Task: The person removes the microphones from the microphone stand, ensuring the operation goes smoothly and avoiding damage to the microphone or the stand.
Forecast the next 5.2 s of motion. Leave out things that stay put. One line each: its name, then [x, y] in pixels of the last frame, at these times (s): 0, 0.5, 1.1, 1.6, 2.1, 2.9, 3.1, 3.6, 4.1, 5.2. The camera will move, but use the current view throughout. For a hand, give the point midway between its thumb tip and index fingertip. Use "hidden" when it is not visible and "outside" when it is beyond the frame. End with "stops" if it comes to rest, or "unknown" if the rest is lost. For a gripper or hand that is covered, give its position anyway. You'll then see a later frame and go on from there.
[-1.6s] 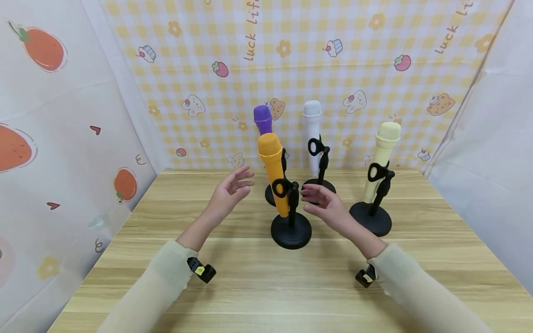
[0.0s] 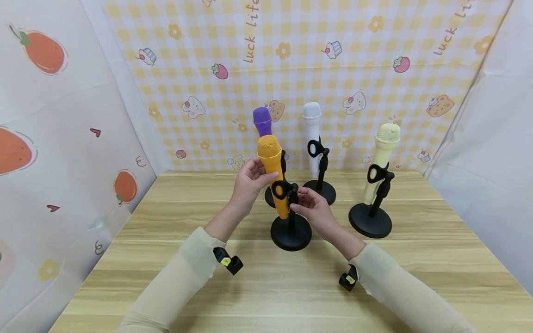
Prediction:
orange microphone: [276, 175] [275, 175] [275, 175] [275, 175] [275, 175] [272, 170] [271, 168] [268, 166] [265, 163] [259, 160]
left hand: [271, 167] [273, 166] [273, 165] [272, 164] [271, 164] [267, 159] [266, 157] [262, 154] [257, 155] [247, 150]

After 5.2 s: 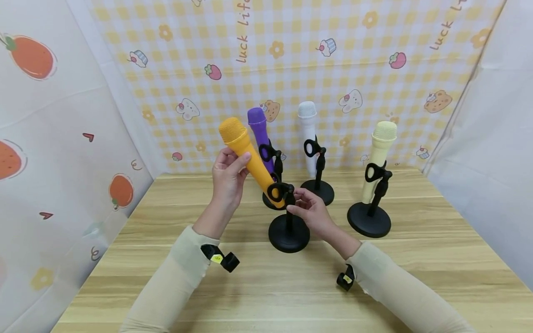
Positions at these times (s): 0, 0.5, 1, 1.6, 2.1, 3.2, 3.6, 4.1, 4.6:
orange microphone: [253, 162] [249, 161] [243, 161] [238, 161] [227, 167] [223, 194] [219, 204] [211, 215] [199, 227]
black microphone stand: [289, 217] [289, 217] [289, 217] [289, 217] [289, 217] [289, 217] [287, 217] [281, 217] [272, 211]
left hand: [240, 152] [235, 151] [229, 153] [222, 153] [211, 153] [213, 174] [211, 181] [204, 191] [192, 202]
right hand: [286, 201] [285, 201] [286, 202] [285, 201] [286, 202] [286, 202] [284, 202] [278, 200] [269, 193]

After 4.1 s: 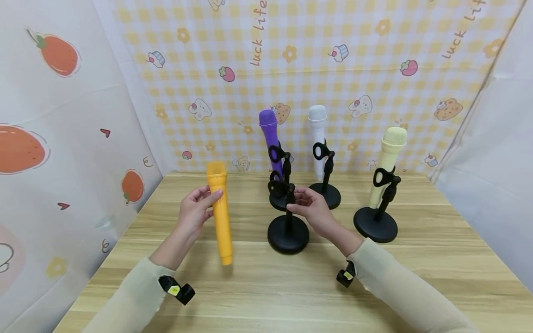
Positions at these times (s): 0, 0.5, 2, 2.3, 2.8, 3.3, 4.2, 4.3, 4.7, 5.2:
orange microphone: [221, 213] [208, 224] [157, 253] [154, 258] [151, 263] [146, 265] [141, 270] stops
black microphone stand: [289, 217] [281, 211] [242, 189] [237, 186] [231, 182] [231, 180] [232, 182] stops
left hand: [215, 189] [203, 199] [160, 228] [156, 232] [156, 239] [153, 241] [150, 245] stops
right hand: [287, 201] [278, 194] [236, 170] [230, 167] [224, 164] [225, 163] [225, 166] stops

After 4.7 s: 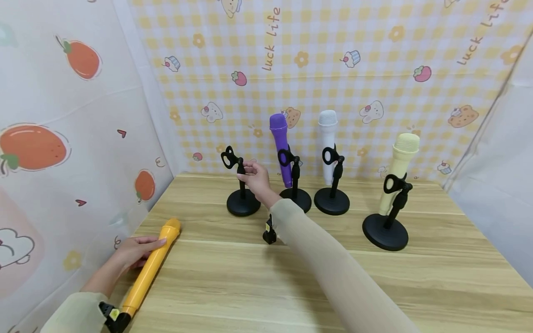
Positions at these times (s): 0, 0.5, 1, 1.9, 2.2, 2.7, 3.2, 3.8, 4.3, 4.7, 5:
left hand: [159, 243] [158, 243] [157, 242] [154, 240] [152, 239] [146, 234] [153, 220] [178, 210] [206, 204] [224, 200] [236, 194]
right hand: [235, 170] [234, 170] [234, 170] [234, 169] [234, 168] [240, 169] [246, 174] [256, 178] [267, 183] [279, 183] [293, 180]

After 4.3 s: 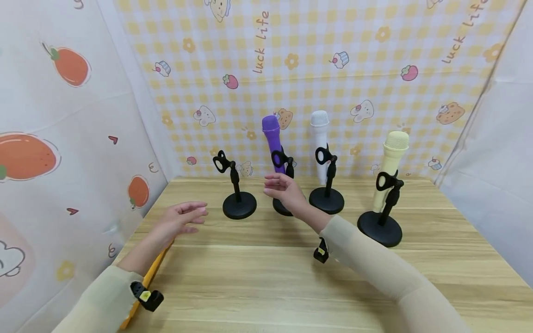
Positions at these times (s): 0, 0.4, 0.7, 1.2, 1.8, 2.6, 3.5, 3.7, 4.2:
black microphone stand: [290, 175] [290, 175] [290, 175] [290, 175] [290, 175] [290, 175] [291, 186] stops
left hand: [200, 207] [218, 203] [230, 197] [247, 183] [260, 167] [265, 148] [271, 138] stops
right hand: [262, 184] [273, 185] [287, 180] [296, 178] [295, 174] [290, 170] [286, 169] stops

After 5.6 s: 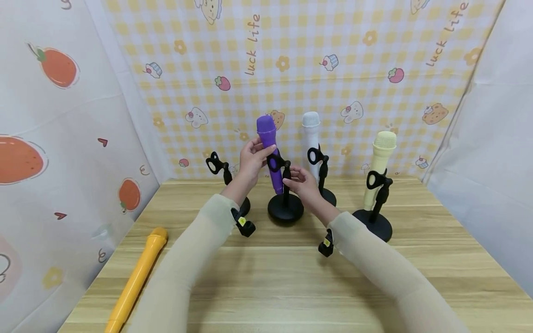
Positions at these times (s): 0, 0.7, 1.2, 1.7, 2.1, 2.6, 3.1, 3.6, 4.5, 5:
purple microphone: [272, 154] [272, 160] [273, 166] [273, 173] [274, 178] [273, 183] stops
black microphone stand: [286, 189] [289, 197] [290, 205] [291, 213] [291, 218] [291, 223] stops
left hand: [268, 140] [268, 147] [270, 153] [269, 161] [271, 166] [270, 170] stops
right hand: [282, 173] [285, 182] [287, 190] [288, 198] [288, 203] [289, 208] stops

